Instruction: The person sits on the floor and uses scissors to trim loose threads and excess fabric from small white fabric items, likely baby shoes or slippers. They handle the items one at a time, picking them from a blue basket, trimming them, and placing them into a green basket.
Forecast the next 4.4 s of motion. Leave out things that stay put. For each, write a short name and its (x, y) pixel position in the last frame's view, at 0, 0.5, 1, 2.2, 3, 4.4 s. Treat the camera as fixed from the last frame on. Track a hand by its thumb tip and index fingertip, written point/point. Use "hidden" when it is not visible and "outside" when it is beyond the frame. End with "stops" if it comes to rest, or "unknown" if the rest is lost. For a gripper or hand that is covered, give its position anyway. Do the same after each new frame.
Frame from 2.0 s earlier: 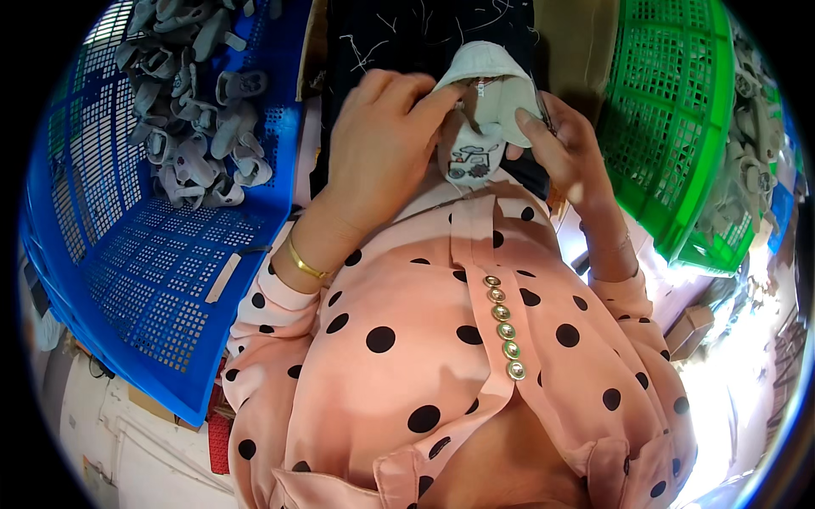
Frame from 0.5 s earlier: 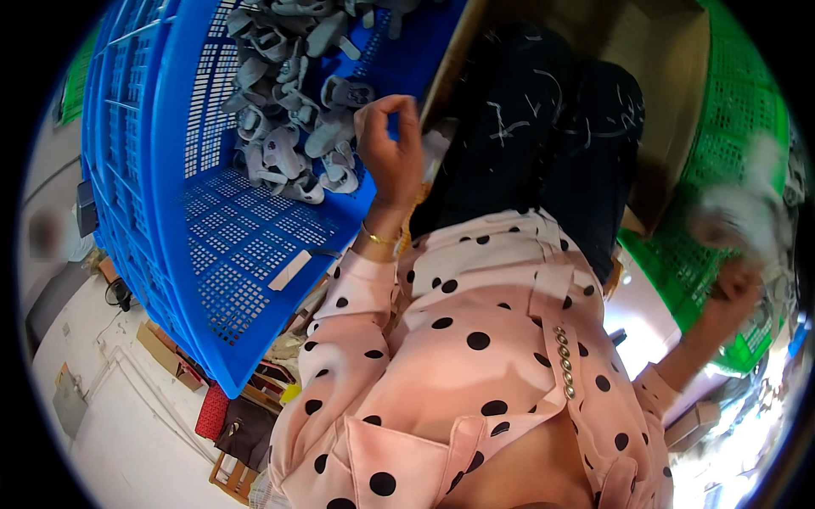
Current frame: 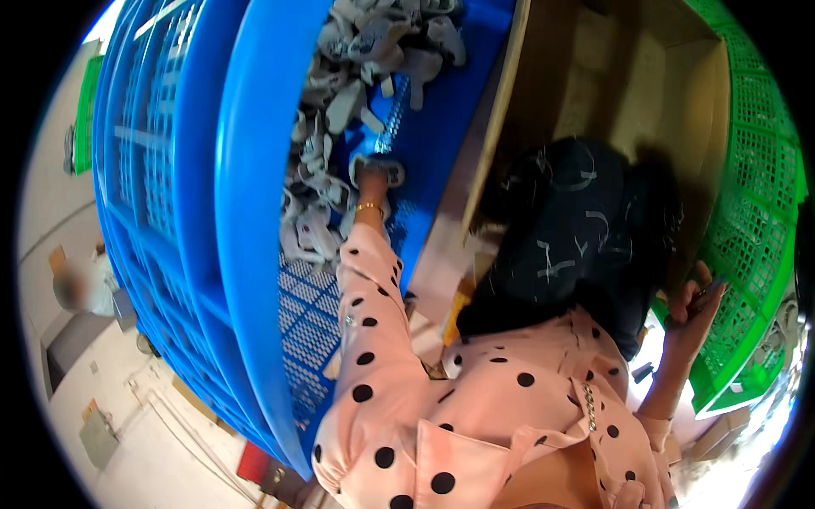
white fabric shoe upper with tractor print: (379, 169) (433, 165) (606, 329) (597, 368) (612, 375) (613, 330)
small metal thread scissors: (704, 294) (706, 281) (655, 239) hidden (639, 372) (632, 324)
left hand: (387, 174)/(385, 170) (418, 167)/(423, 160) (576, 324)/(598, 299) (595, 385)/(585, 355) (597, 356)/(622, 338) (604, 309)/(596, 300)
right hand: (723, 289)/(702, 264) (699, 261)/(684, 260) (624, 244)/(612, 261) (644, 329)/(646, 351) (620, 366)/(613, 392) (615, 330)/(610, 322)

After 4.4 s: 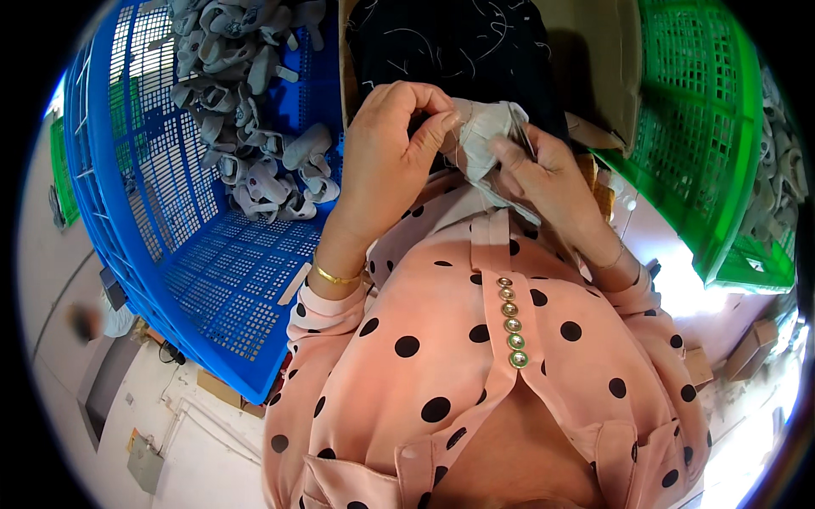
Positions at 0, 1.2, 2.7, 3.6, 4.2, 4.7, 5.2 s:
small metal thread scissors: (523, 137) (492, 116) (522, 103) (517, 102) (518, 101) (516, 104) (517, 109)
left hand: (450, 117)/(438, 112) (435, 96)/(444, 100) (460, 132)/(454, 129) (449, 157)/(449, 134) (464, 134)/(456, 116) (451, 123)/(456, 122) (445, 153)/(443, 146)
right hand: (492, 144)/(496, 147) (476, 144)/(468, 92) (489, 125)/(498, 93) (487, 120)/(502, 85) (488, 122)/(504, 88) stops

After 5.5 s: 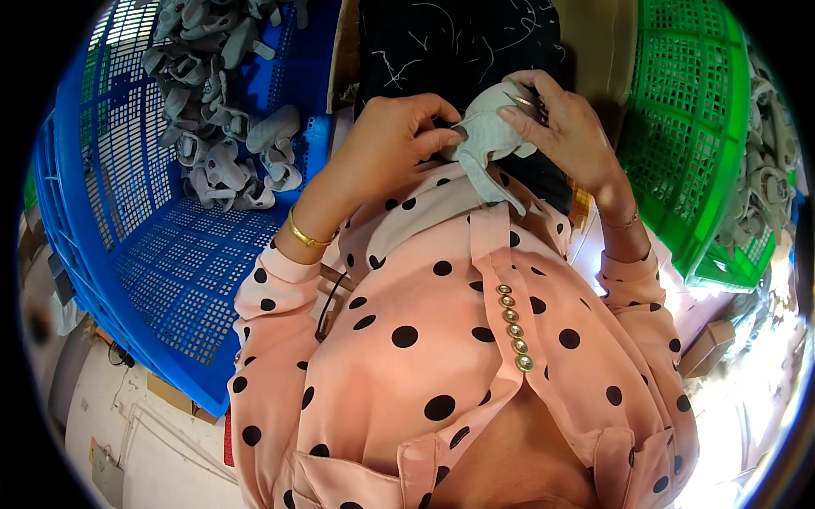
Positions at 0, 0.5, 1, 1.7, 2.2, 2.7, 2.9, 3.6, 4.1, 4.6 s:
white fabric shoe upper with tractor print: (490, 130) (492, 129) (494, 131) (514, 143) (506, 154) (499, 143) (497, 143) (490, 160) (491, 159) (496, 175)
small metal thread scissors: (530, 103) (529, 104) (529, 104) (554, 124) (542, 112) (530, 101) (533, 104) (490, 135) (493, 130) hidden
left hand: (451, 140)/(453, 114) (458, 123)/(459, 111) (461, 107)/(455, 91) (503, 97)/(498, 131) (508, 108)/(495, 143) (445, 159)/(464, 108) (457, 156)/(466, 128) (465, 142)/(456, 134) (470, 139)/(460, 135) (468, 139)/(462, 141)
right hand: (500, 114)/(514, 87) (502, 115)/(513, 88) (501, 116)/(514, 87) (537, 141)/(570, 123) (517, 136)/(559, 132) (517, 110)/(562, 115) (516, 113)/(563, 120) (517, 144)/(530, 141) (541, 142)/(542, 146) (517, 157)/(523, 156)

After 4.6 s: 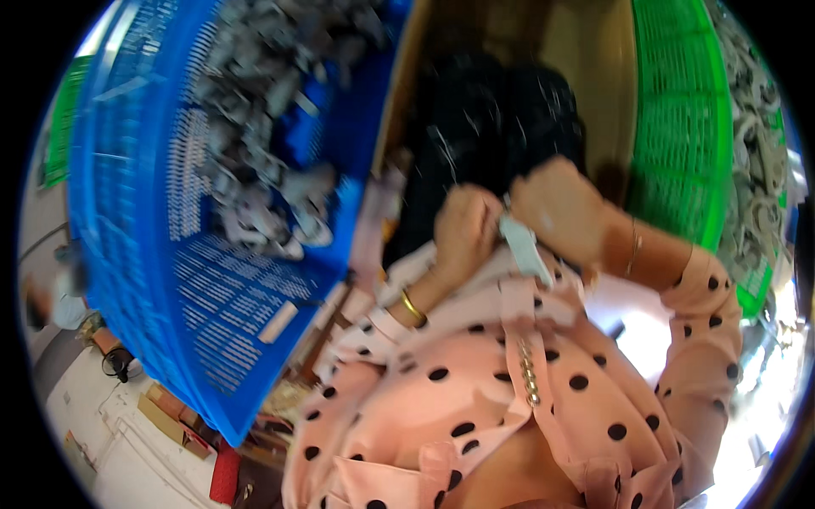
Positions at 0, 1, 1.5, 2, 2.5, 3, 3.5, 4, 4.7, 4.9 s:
white fabric shoe upper with tractor print: (518, 239) (523, 180) (509, 245) (504, 241) (502, 227) (491, 212) (493, 212) (502, 211) (511, 216) (511, 217)
small metal thread scissors: hidden hidden (551, 176) (541, 167) (529, 154) (511, 196) (499, 195) (524, 157) (531, 171) (530, 173)
left hand: (496, 209)/(491, 210) (523, 221)/(530, 204) (490, 200)/(485, 216) (489, 220)/(487, 212) (495, 208)/(488, 192) (477, 191)/(476, 189) (474, 191)/(474, 194) (475, 176)/(475, 162) (495, 164)/(495, 176) (493, 165)/(495, 178)
right hand: (536, 223)/(541, 222) (545, 243)/(562, 218) (527, 186)/(523, 205) (517, 171)/(507, 187) (510, 158)/(498, 171) (504, 210)/(538, 195) (499, 204)/(533, 197) (499, 165)/(512, 155) (515, 180)/(559, 182) (516, 180)/(559, 183)

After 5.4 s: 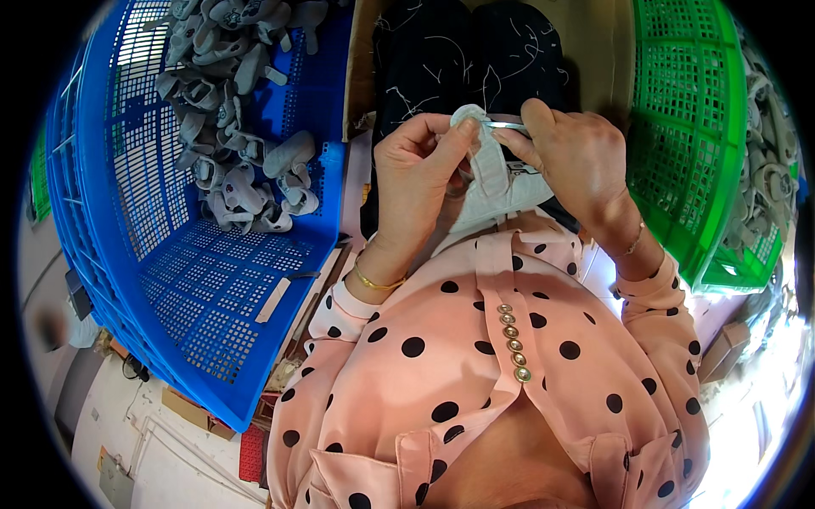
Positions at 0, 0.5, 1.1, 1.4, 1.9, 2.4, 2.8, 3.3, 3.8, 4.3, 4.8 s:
white fabric shoe upper with tractor print: (492, 179) (494, 183) (504, 163) (495, 140) (524, 170) (488, 211) (488, 214) (483, 212) (474, 200) (482, 192) (477, 191)
small metal thread scissors: (509, 126) (513, 113) (540, 114) (565, 134) (601, 129) (542, 149) (526, 146) (548, 128) (511, 149) (513, 132) (497, 160)
left hand: (471, 125)/(472, 134) (468, 132)/(474, 138) (495, 165)/(490, 154) (499, 167)/(487, 146) (521, 169)/(511, 140) (474, 142)/(483, 159) (476, 142)/(485, 167) (466, 148)/(481, 162) (456, 131)/(467, 138) (468, 175)/(469, 168) (460, 167)/(466, 163)
right hand: (495, 134)/(548, 140) (489, 131)/(513, 110) (504, 123)/(516, 133) (502, 166)/(557, 136) (565, 136)/(547, 152) (518, 168)/(579, 161) (513, 164)/(572, 160) (511, 158)/(536, 128) (481, 171)/(503, 159) (484, 147)/(495, 144) (489, 172)/(529, 161)

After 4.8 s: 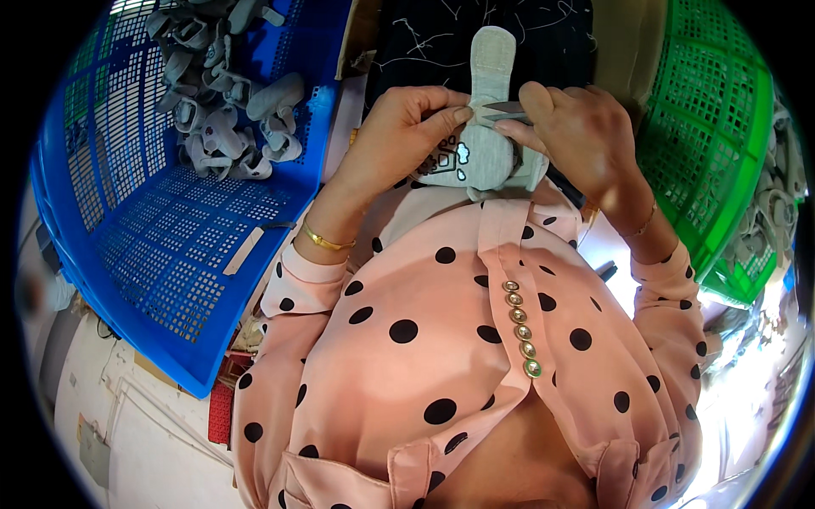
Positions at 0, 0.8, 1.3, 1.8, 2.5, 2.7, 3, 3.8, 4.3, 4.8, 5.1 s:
white fabric shoe upper with tractor print: (484, 143) (480, 145) (490, 142) (495, 147) (486, 108) (510, 125) (530, 119) (526, 114) (523, 126) (513, 131) (519, 131)
small metal thread scissors: (512, 112) (499, 107) (523, 77) (517, 74) (594, 91) (582, 113) (577, 112) (578, 87) (592, 86) (587, 91) (609, 103)
left hand: (468, 114)/(473, 111) (469, 117)/(476, 117) (470, 119)/(472, 109) (455, 101)/(461, 92) (468, 65)/(462, 73) (488, 83)/(486, 100) (522, 176)/(540, 139) (515, 100)/(527, 86) (531, 85)/(538, 81) (539, 95)/(534, 91) (538, 96)/(539, 91)
right hand: (500, 124)/(548, 119) (492, 120)/(535, 114) (496, 91)/(499, 103) (490, 91)/(494, 112) (556, 95)/(585, 68) (560, 118)/(578, 92) (568, 124)/(574, 108) (577, 101)/(594, 108) (582, 101)/(596, 112) (569, 100)/(587, 112) (594, 115)/(634, 112)

